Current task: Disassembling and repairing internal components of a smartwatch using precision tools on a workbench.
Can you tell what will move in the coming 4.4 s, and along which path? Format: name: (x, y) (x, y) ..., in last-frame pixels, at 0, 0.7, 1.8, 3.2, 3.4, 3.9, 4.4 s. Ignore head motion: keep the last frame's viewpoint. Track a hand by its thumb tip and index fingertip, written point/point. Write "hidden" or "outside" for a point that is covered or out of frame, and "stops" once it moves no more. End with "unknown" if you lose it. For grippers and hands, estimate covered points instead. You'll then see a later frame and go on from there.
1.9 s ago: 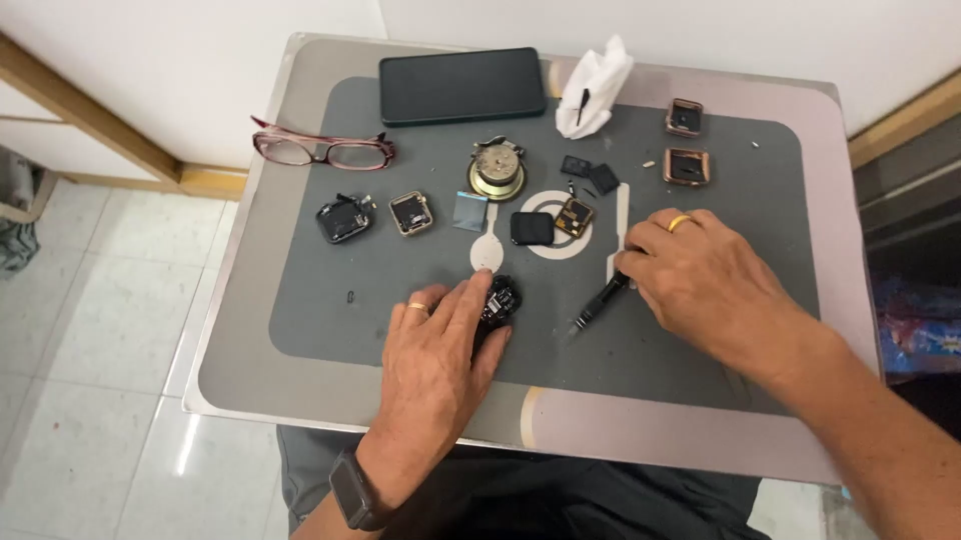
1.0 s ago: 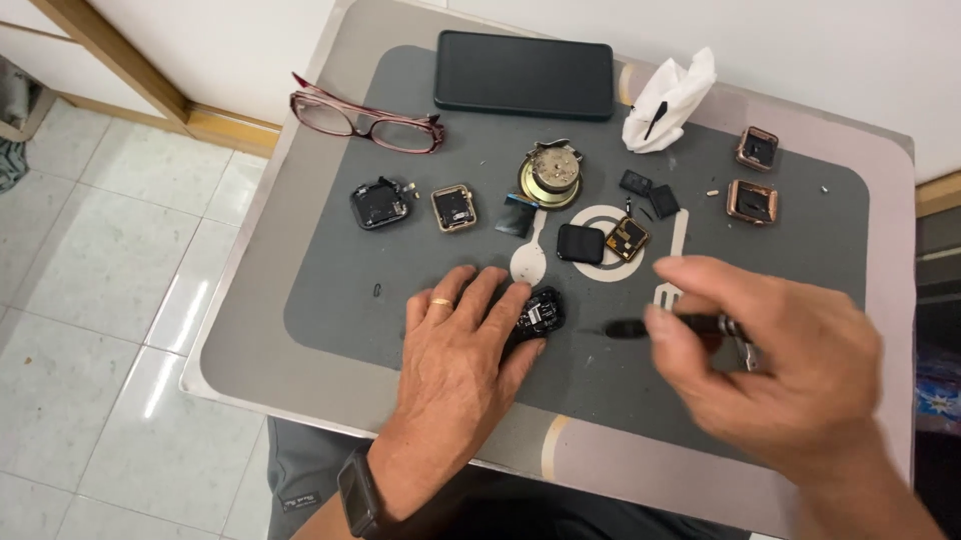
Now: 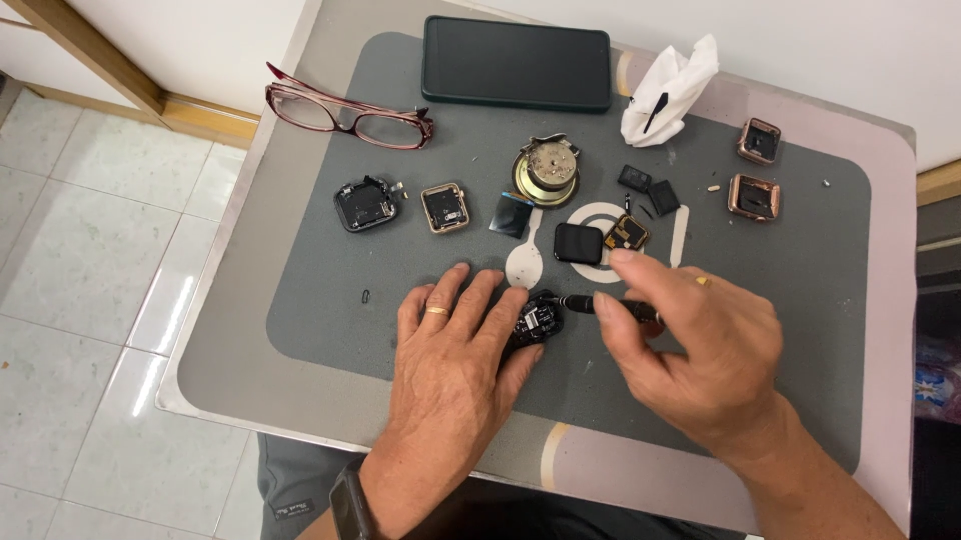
right hand: (605, 287)/(622, 264) (563, 280)/(542, 262) (583, 277)/(526, 241) (576, 272)/(557, 260) (553, 294)/(549, 234) (583, 288)/(527, 234) (569, 283)/(531, 234)

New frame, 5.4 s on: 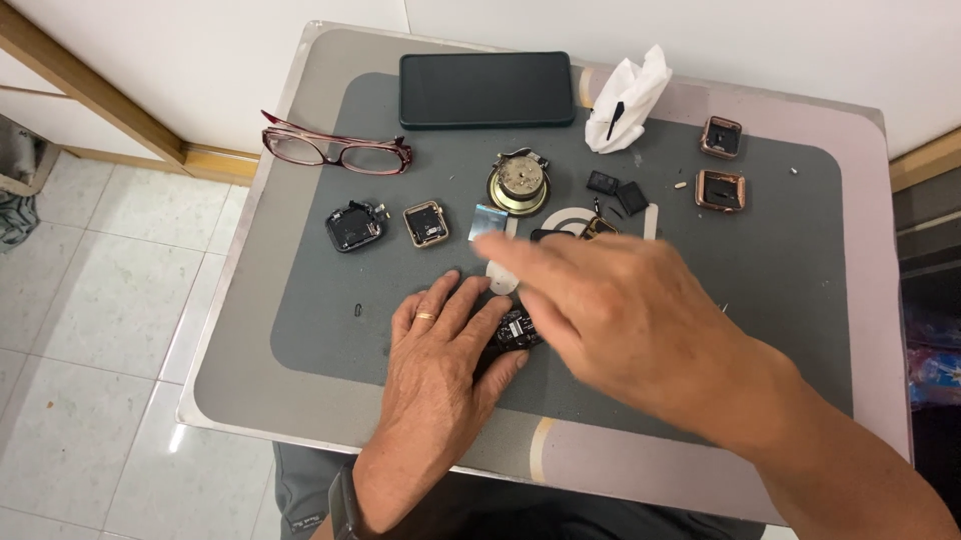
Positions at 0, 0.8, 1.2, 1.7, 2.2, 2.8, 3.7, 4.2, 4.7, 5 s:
left hand: (523, 353)/(506, 300) (521, 353)/(503, 298) (521, 352)/(504, 299) (523, 352)/(502, 299) (521, 353)/(507, 300) (517, 350)/(506, 311) (518, 353)/(505, 317) (515, 356)/(503, 304) (518, 352)/(505, 328) (516, 352)/(502, 326)
right hand: (534, 278)/(485, 240) (512, 278)/(493, 241) (525, 275)/(488, 236) (544, 277)/(476, 245) (529, 253)/(510, 270) (535, 280)/(500, 284) (554, 319)/(483, 268) (548, 306)/(486, 263) (538, 300)/(498, 292) (548, 302)/(497, 293)

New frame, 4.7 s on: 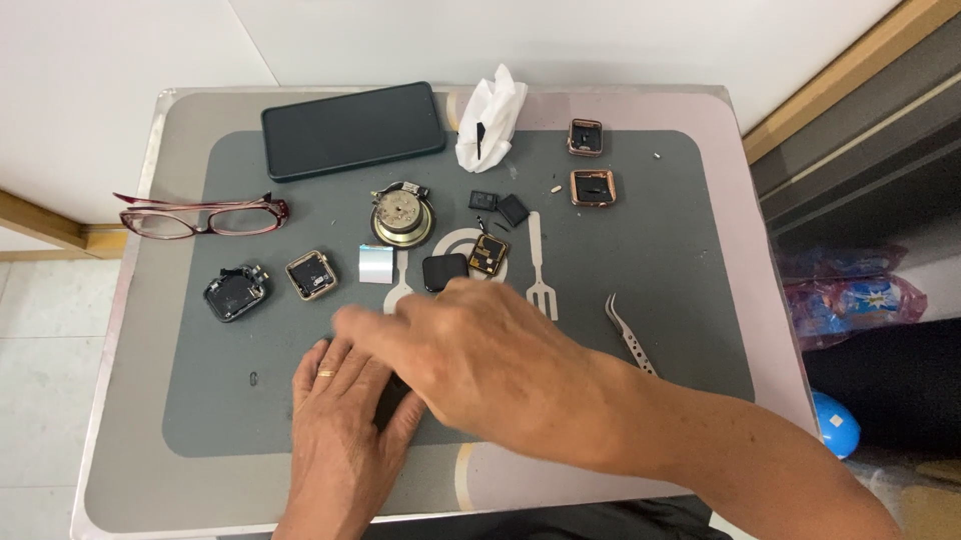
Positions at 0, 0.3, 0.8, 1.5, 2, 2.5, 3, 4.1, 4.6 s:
left hand: (424, 383)/(410, 361) (424, 383)/(407, 360) (431, 382)/(406, 340) (429, 383)/(406, 341) (432, 386)/(404, 329) (427, 382)/(407, 339) (432, 385)/(406, 329) (429, 385)/(409, 328) (428, 386)/(404, 337)
right hand: (412, 335)/(366, 337) (422, 334)/(365, 338) (429, 326)/(337, 327) (429, 337)/(326, 336) (404, 299)/(390, 315) (426, 339)/(344, 342) (402, 311)/(338, 293) (419, 324)/(335, 308) (397, 346)/(364, 303)

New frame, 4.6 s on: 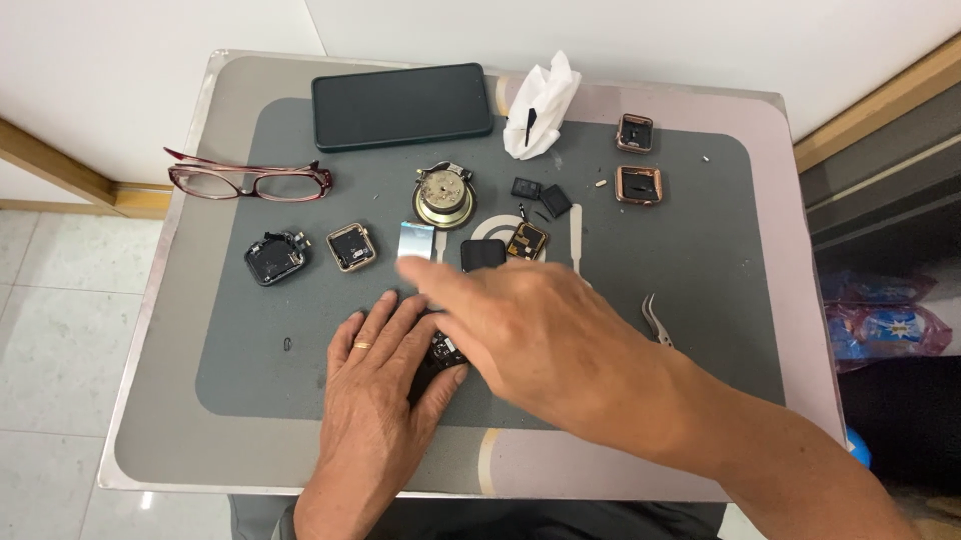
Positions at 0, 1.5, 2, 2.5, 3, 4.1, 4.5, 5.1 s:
right hand: (438, 323)/(411, 276) (463, 326)/(392, 270) (450, 319)/(404, 266) (461, 326)/(380, 283) (442, 318)/(405, 282) (439, 308)/(412, 268) (433, 300)/(421, 275) (440, 291)/(409, 257)

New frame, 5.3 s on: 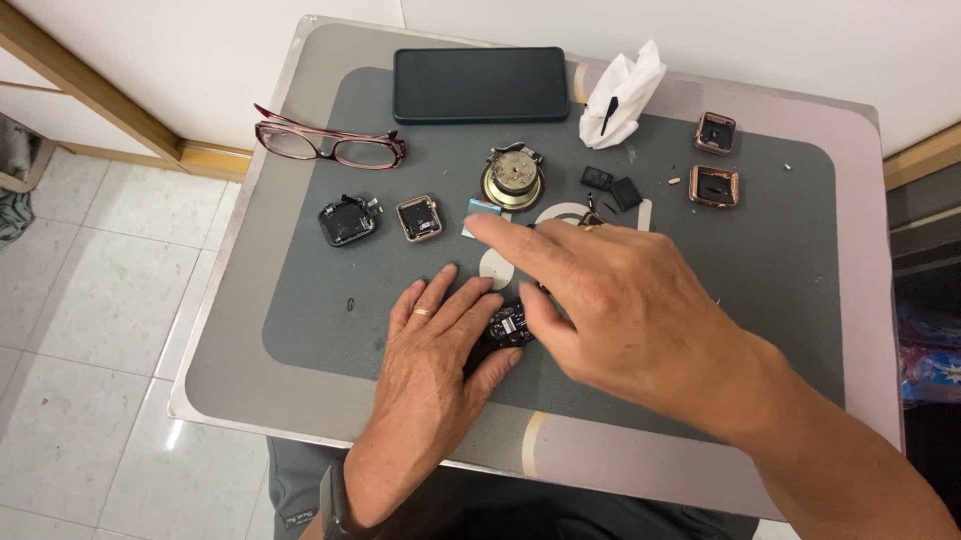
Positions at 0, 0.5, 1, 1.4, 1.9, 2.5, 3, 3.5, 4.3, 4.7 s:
right hand: (542, 272)/(477, 221) (507, 287)/(485, 253) (533, 305)/(460, 270) (540, 304)/(474, 254) (534, 272)/(497, 239) (531, 276)/(479, 234) (509, 281)/(494, 242) (538, 304)/(463, 270) (528, 288)/(483, 258) (533, 290)/(476, 263)

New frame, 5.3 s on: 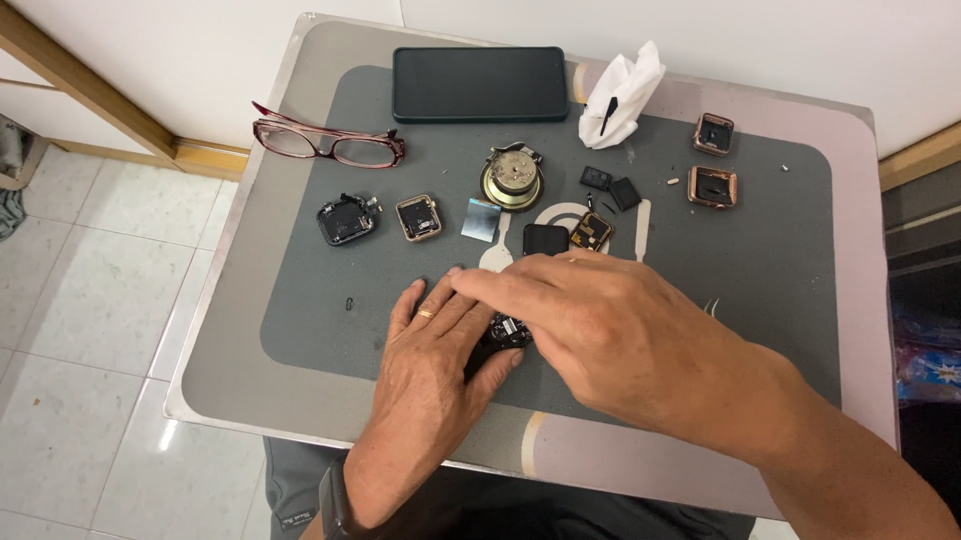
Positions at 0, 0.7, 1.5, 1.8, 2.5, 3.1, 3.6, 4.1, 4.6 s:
right hand: (535, 302)/(460, 279) (516, 283)/(482, 266) (525, 278)/(491, 259) (501, 285)/(507, 267) (505, 280)/(485, 243) (504, 276)/(485, 242) (525, 298)/(463, 268) (542, 299)/(464, 272) (530, 279)/(490, 262)

